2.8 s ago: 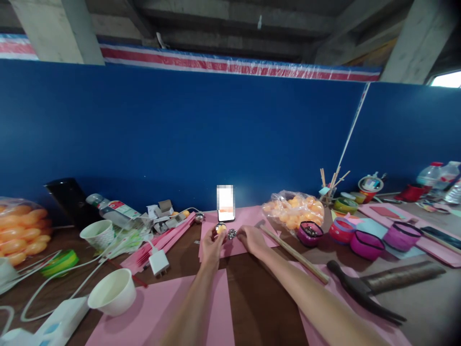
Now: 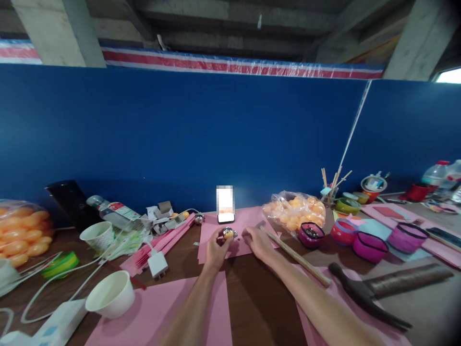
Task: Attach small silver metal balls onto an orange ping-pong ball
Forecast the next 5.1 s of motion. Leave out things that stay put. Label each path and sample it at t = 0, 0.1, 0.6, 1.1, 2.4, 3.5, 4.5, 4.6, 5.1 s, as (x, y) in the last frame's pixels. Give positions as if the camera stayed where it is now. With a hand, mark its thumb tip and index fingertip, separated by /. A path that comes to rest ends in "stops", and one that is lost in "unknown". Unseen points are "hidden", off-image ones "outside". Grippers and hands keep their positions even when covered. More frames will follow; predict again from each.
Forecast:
left hand: (233, 236)/(228, 227) (234, 237)/(228, 228) (237, 241)/(232, 229) (236, 241)/(232, 228) (234, 242)/(233, 229) stops

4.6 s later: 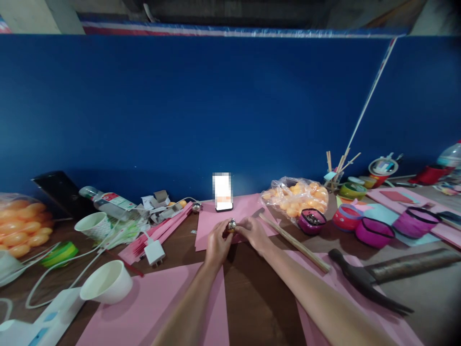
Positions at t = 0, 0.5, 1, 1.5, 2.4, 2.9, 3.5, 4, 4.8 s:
orange ping-pong ball with silver studs: (231, 226) (230, 223) (223, 223) stops
small hammer with light wooden handle: (290, 238) (290, 238) (290, 238) (286, 235) (264, 223) stops
left hand: (231, 232)/(233, 219) (232, 226)/(232, 219) (224, 222)/(224, 216) (225, 222)/(219, 212) (227, 224)/(219, 214) stops
right hand: (236, 227)/(241, 227) (237, 226)/(235, 220) (249, 217)/(246, 213) (262, 219)/(257, 216) (249, 215)/(251, 218) (245, 219)/(247, 223) stops

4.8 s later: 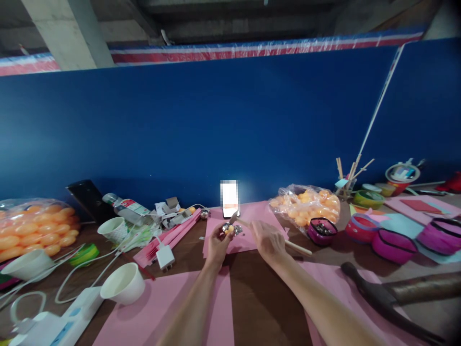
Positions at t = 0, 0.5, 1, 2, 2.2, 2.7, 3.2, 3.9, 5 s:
left hand: (234, 231)/(229, 222) (233, 231)/(229, 222) (230, 231)/(225, 220) (223, 227)/(226, 226) (223, 228)/(227, 227) (224, 228)/(228, 226) (222, 227)/(228, 229) (222, 227)/(226, 223) (227, 231)/(223, 216)

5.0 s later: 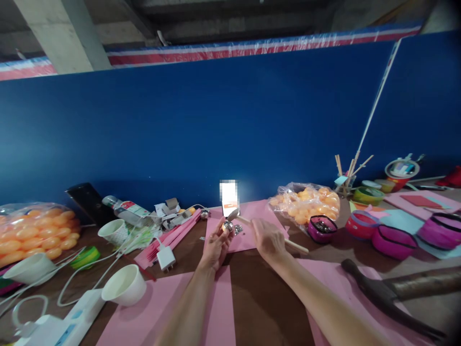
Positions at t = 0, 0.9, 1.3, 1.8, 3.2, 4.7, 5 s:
left hand: (227, 230)/(223, 216) (231, 231)/(228, 223) stops

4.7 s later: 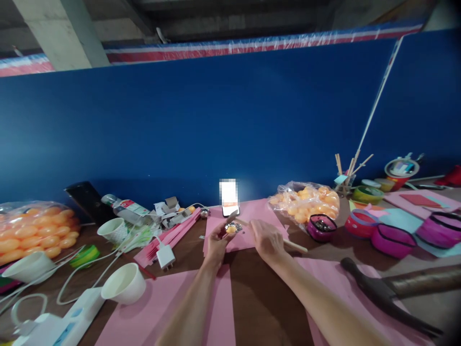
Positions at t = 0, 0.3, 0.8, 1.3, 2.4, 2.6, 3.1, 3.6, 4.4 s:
small hammer with light wooden handle: (267, 234) (269, 233) (269, 233) (271, 230) (294, 234) stops
left hand: (235, 232)/(230, 220) (233, 231)/(228, 220) (230, 229)/(228, 222) (224, 226)/(224, 223) (231, 229)/(231, 221) stops
right hand: (251, 225)/(254, 230) (253, 224)/(255, 228) (253, 224)/(255, 228) (254, 222)/(256, 225) (246, 236)/(244, 237) (248, 235)/(246, 237) stops

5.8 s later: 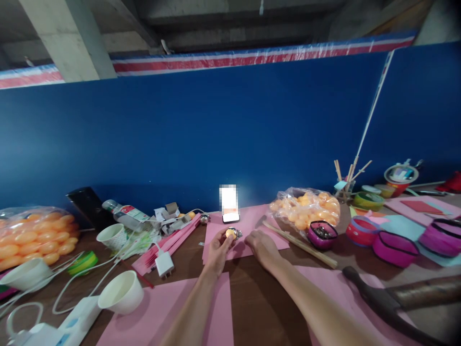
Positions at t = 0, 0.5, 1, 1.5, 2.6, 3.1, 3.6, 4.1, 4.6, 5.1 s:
left hand: (232, 235)/(231, 228) (231, 236)/(231, 228) (231, 236)/(231, 228) (231, 236)/(231, 228) (239, 241)/(235, 232) stops
right hand: (250, 243)/(249, 245) (250, 243)/(249, 246) (250, 243)/(249, 245) (250, 243)/(249, 246) (245, 236)/(243, 238) (243, 237)/(242, 241) stops

